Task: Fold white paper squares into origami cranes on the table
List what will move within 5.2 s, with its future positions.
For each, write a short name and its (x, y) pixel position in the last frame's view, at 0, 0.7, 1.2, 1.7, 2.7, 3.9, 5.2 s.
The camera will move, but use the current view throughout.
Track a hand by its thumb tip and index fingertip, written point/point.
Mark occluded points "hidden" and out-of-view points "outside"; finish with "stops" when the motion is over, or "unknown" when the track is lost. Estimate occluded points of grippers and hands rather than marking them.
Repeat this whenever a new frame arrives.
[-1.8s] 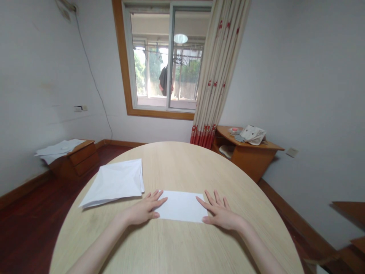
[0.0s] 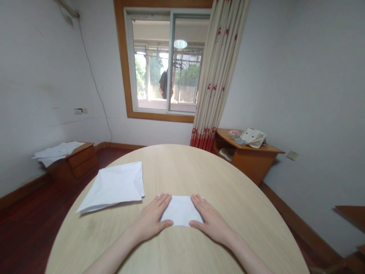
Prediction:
white paper square: (181, 210) (181, 210) (183, 209) (183, 206) (182, 207) (180, 221) (184, 221)
left hand: (173, 223)/(172, 197) (172, 225)/(173, 194) (172, 221)/(176, 193) (168, 206)/(172, 189) (159, 193)/(170, 188) (169, 223)/(177, 212) (173, 256)/(181, 224)
right hand: (190, 223)/(191, 198) (191, 224)/(191, 196) (192, 222)/(191, 192) (194, 211)/(193, 189) (206, 207)/(195, 196) unknown

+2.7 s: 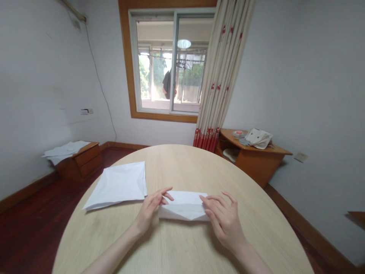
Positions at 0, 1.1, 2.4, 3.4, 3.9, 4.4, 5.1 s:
white paper square: (184, 207) (182, 221) (186, 221) (187, 216) (187, 208) (187, 202) (187, 205)
left hand: (161, 193)/(172, 189) (171, 223)/(179, 212) (174, 255)/(182, 225) (177, 229)/(173, 228) (173, 206)/(172, 211) (172, 209)/(171, 199) (172, 206)/(173, 191)

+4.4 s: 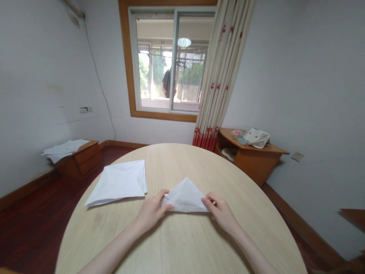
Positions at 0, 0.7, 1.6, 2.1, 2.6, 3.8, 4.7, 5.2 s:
white paper square: (186, 199) (186, 202) (184, 204) (185, 204) (183, 203) (181, 203) stops
left hand: (171, 205)/(170, 196) (172, 202)/(173, 189) (181, 218)/(185, 203) (181, 219)/(184, 205) (179, 214)/(180, 202) (175, 212)/(179, 203) (178, 214)/(178, 200) (177, 214)/(176, 197)
right hand: (203, 196)/(206, 207) (201, 197)/(201, 202) (191, 208)/(187, 202) (191, 209)/(187, 204) (198, 203)/(194, 198) (211, 209)/(212, 214) (187, 212)/(184, 199) (184, 213)/(184, 198)

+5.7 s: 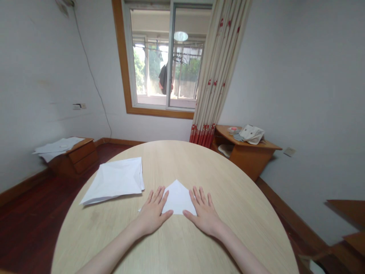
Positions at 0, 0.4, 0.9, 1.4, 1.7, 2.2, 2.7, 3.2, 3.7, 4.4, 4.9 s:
white paper square: (177, 200) (178, 199) (178, 199) (179, 197) (179, 195) (180, 196) (179, 199) (179, 214) (179, 216) (178, 217) (180, 208)
left hand: (172, 211)/(169, 192) (170, 208)/(166, 191) (167, 206)/(167, 189) (166, 205)/(168, 187) (166, 203)/(168, 185) (167, 197)/(168, 180) (159, 186)/(165, 185) (161, 189)/(163, 183) (164, 197)/(168, 192) (180, 225)/(176, 201) (171, 210)/(171, 199)
right hand: (183, 210)/(190, 191) (194, 206)/(195, 188) (197, 207)/(193, 190) (192, 202)/(190, 189) (192, 201)/(189, 187) (195, 197)/(192, 190) (200, 192)/(195, 204) (202, 189)/(196, 187) (195, 203)/(188, 195) (195, 208)/(189, 198) (199, 208)/(195, 213)

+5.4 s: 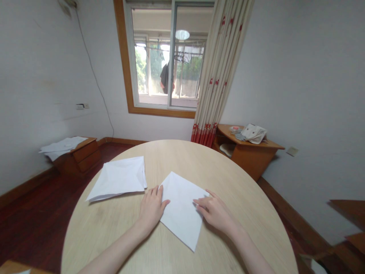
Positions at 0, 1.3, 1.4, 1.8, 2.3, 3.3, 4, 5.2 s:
white paper square: (182, 206) (181, 207) (181, 207) (182, 210) (183, 217) (182, 220) (181, 212) (181, 215)
left hand: (166, 199)/(164, 188) (165, 199)/(168, 178) (166, 199)/(166, 177) (169, 197)/(169, 186) (162, 186)/(171, 197) (175, 212)/(177, 212) (176, 210)/(173, 194) (175, 231)/(178, 196)
right hand: (197, 206)/(192, 209) (196, 203)/(196, 179) (196, 203)/(197, 179) (200, 193)/(192, 188) (207, 192)/(192, 200) (187, 218)/(181, 204) (183, 214)/(183, 196) (186, 236)/(185, 198)

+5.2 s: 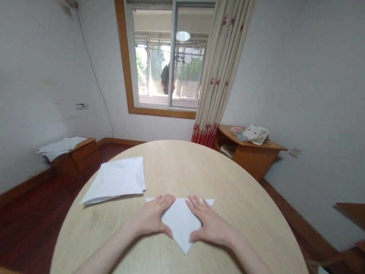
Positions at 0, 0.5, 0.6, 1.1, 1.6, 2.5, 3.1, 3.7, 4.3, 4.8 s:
white paper square: (182, 219) (183, 220) (183, 220) (184, 221) (182, 223) (184, 214) (181, 215) (184, 212) (187, 206) (188, 200)
left hand: (176, 237)/(178, 199) (175, 236)/(176, 200) (176, 237)/(177, 200) (176, 230)/(177, 202) (173, 207)/(176, 193) (177, 214)/(179, 198) (180, 223)/(178, 200) (176, 215)/(183, 209) (184, 241)/(184, 219) (183, 224)/(179, 224)
right hand: (187, 243)/(186, 201) (191, 250)/(187, 203) (191, 250)/(186, 203) (191, 238)/(189, 203) (195, 216)/(191, 204) (200, 200)/(195, 183) (193, 208)/(183, 196) (194, 215)/(187, 205) (193, 221)/(190, 203) (191, 250)/(187, 210)

